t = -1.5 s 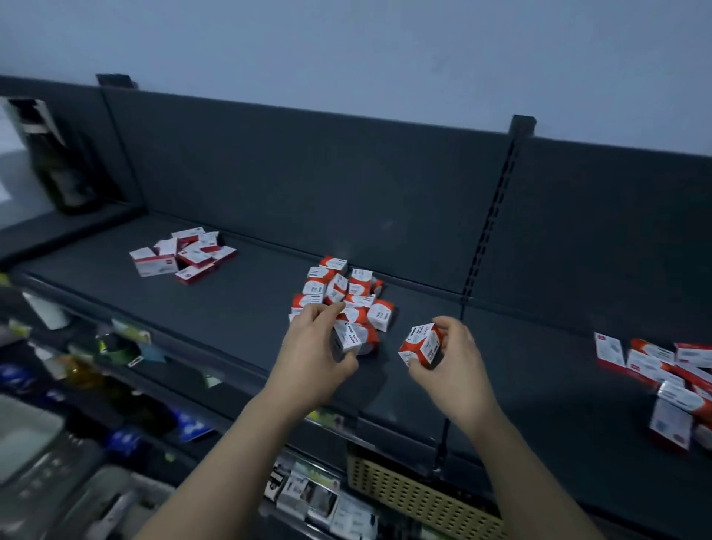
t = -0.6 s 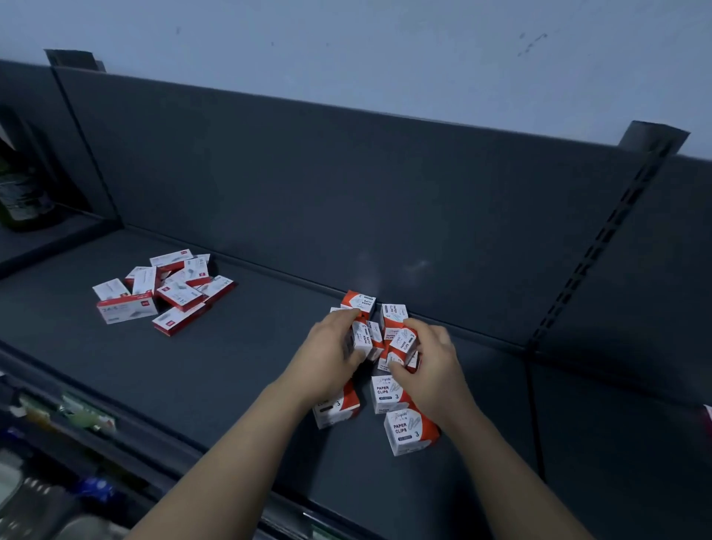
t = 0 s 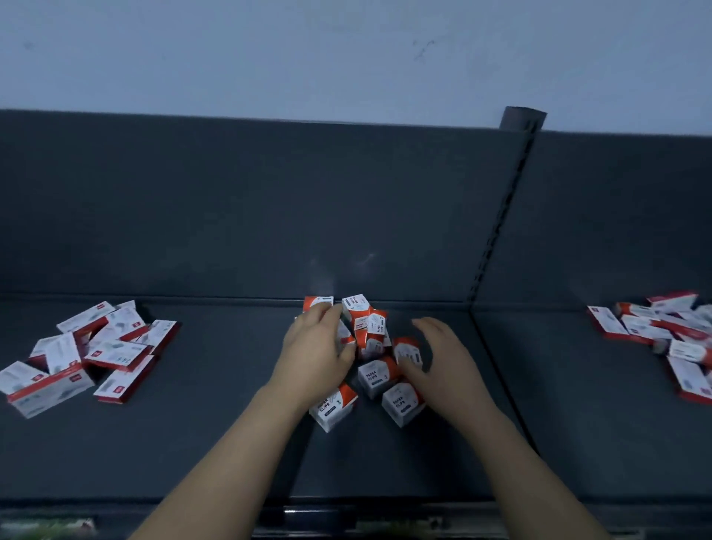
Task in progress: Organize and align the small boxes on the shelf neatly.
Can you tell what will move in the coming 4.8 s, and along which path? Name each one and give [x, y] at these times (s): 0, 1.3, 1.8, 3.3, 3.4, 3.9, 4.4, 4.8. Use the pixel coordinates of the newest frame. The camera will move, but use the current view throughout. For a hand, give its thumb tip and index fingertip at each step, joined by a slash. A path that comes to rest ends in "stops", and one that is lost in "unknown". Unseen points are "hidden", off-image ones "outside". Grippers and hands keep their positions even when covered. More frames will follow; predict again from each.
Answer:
orange and white paper clip box: hidden hidden hidden [691, 345] [665, 350] [481, 432] [361, 398] [338, 362]
orange and white paper clip box: hidden hidden hidden outside [703, 327] [534, 377] [415, 366] [383, 351]
left hand: [354, 338]/[342, 299] outside outside outside/[711, 308] outside/[684, 318] [548, 467]/[489, 413] [405, 403]/[351, 372] [369, 363]/[324, 339]
right hand: [400, 353]/[413, 313] outside outside outside outside [561, 407]/[549, 355] [427, 394]/[426, 347] [384, 368]/[390, 332]

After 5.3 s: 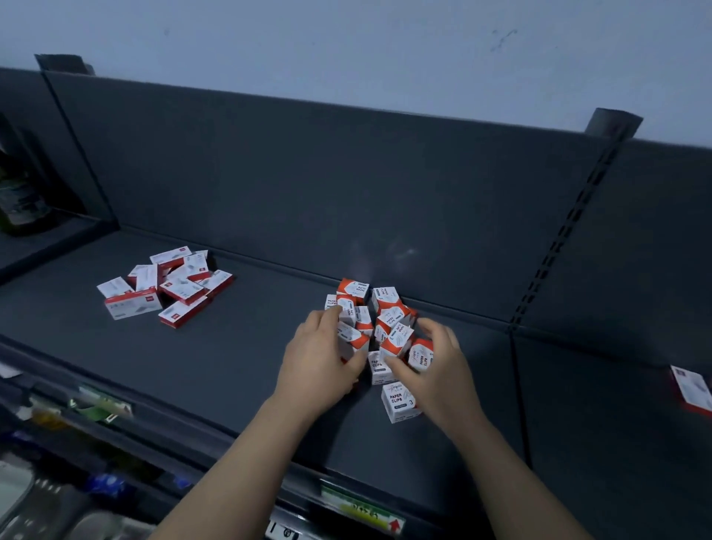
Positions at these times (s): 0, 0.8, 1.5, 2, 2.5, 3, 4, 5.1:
orange and white paper clip box: hidden outside outside outside outside [682, 423] [371, 312] [385, 291]
orange and white paper clip box: outside outside outside outside outside outside [456, 341] [431, 323]
left hand: [370, 341]/[342, 302] [577, 402]/[565, 359] outside outside outside outside [381, 320]/[373, 285] [397, 287]/[391, 273]
right hand: [385, 357]/[410, 320] [640, 468]/[654, 435] outside outside outside outside [444, 356]/[457, 326] [437, 314]/[446, 284]

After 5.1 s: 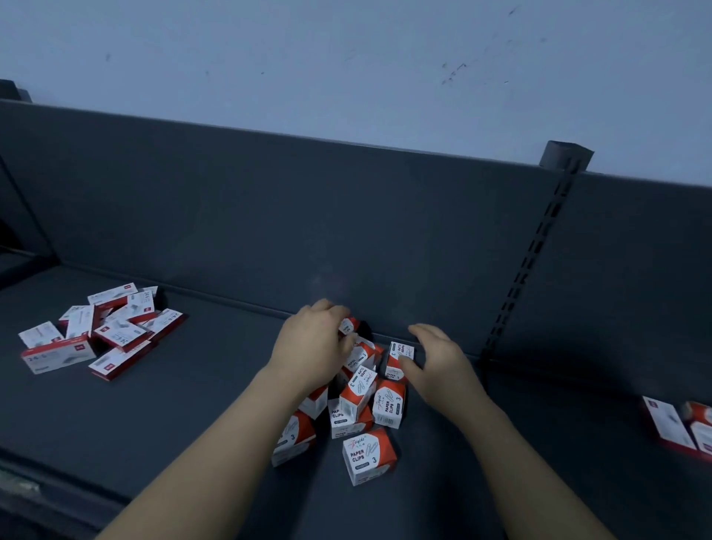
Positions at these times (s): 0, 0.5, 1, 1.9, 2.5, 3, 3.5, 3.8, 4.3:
orange and white paper clip box: [348, 327] [316, 322] stops
flat red and white staple box: outside outside outside outside outside outside outside [629, 516] outside
flat red and white staple box: outside outside outside outside outside outside outside outside [406, 489]
left hand: [356, 326]/[352, 310] [424, 382]/[420, 366] [669, 522]/[659, 470] outside outside outside outside outside/[651, 508] outside
right hand: [402, 354]/[410, 319] [488, 430]/[498, 390] outside outside outside outside outside outside [427, 531]/[409, 490]

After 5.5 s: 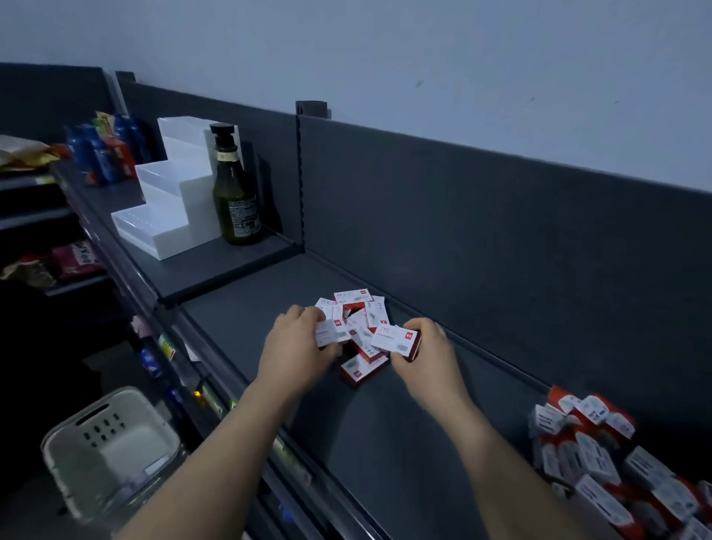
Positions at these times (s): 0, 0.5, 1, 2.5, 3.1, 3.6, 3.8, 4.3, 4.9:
flat red and white staple box: [330, 331] [336, 309] hidden hidden hidden hidden hidden hidden hidden
flat red and white staple box: [395, 340] [378, 329] hidden hidden hidden hidden hidden hidden hidden
left hand: [337, 336]/[324, 313] [340, 316]/[328, 305] [390, 327]/[388, 315] unknown
right hand: [395, 349]/[401, 334] [370, 335]/[382, 327] [434, 360]/[447, 341] unknown

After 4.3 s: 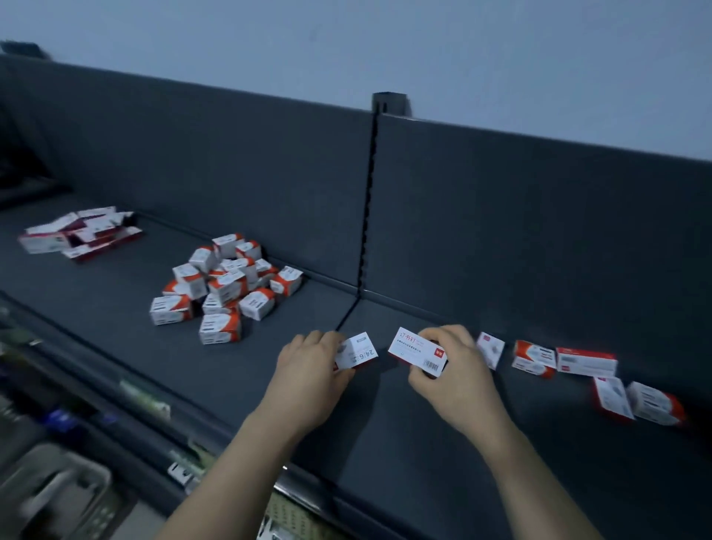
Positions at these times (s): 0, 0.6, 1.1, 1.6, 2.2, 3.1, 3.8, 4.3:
flat red and white staple box: [356, 351] [40, 327] outside [12, 258] [27, 249] [21, 253] stops
flat red and white staple box: [418, 351] [141, 305] [61, 272] [66, 262] [54, 260] stops
left hand: [355, 356]/[350, 329] [47, 334]/[42, 309] outside [7, 258]/[8, 248] [14, 246]/[28, 236] [113, 282]/[118, 269] [309, 353]/[327, 336] [455, 345]/[461, 335]
right hand: [415, 368]/[411, 346] [137, 319]/[134, 297] [58, 281]/[58, 264] [65, 268]/[62, 257] [43, 265]/[63, 247] [149, 292]/[170, 276] [366, 439]/[400, 414] [512, 439]/[539, 419]

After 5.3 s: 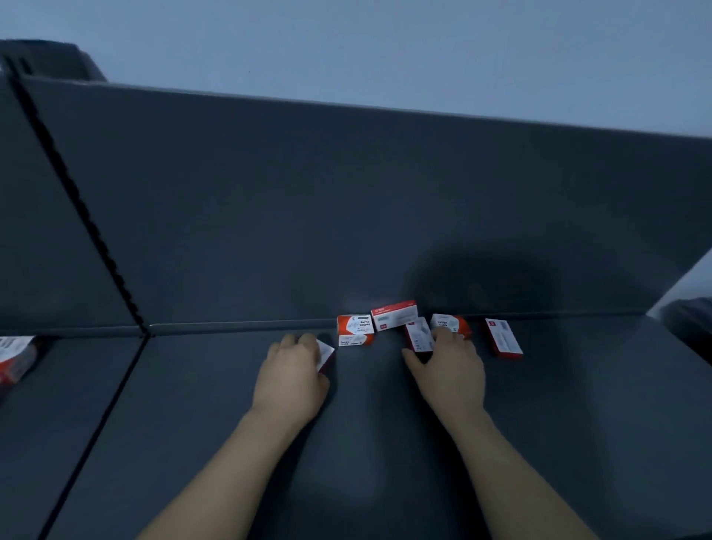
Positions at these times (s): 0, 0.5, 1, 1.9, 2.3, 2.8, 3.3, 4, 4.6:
flat red and white staple box: [323, 353] [322, 367] [141, 406] hidden outside outside outside outside hidden
flat red and white staple box: [419, 335] [430, 354] [259, 371] outside outside outside outside outside hidden
left hand: [311, 370]/[311, 353] [305, 384]/[313, 355] [131, 428]/[138, 384] unknown
right hand: [407, 346]/[435, 329] [423, 360]/[433, 334] [266, 391]/[260, 358] outside outside outside outside outside outside/[114, 534]

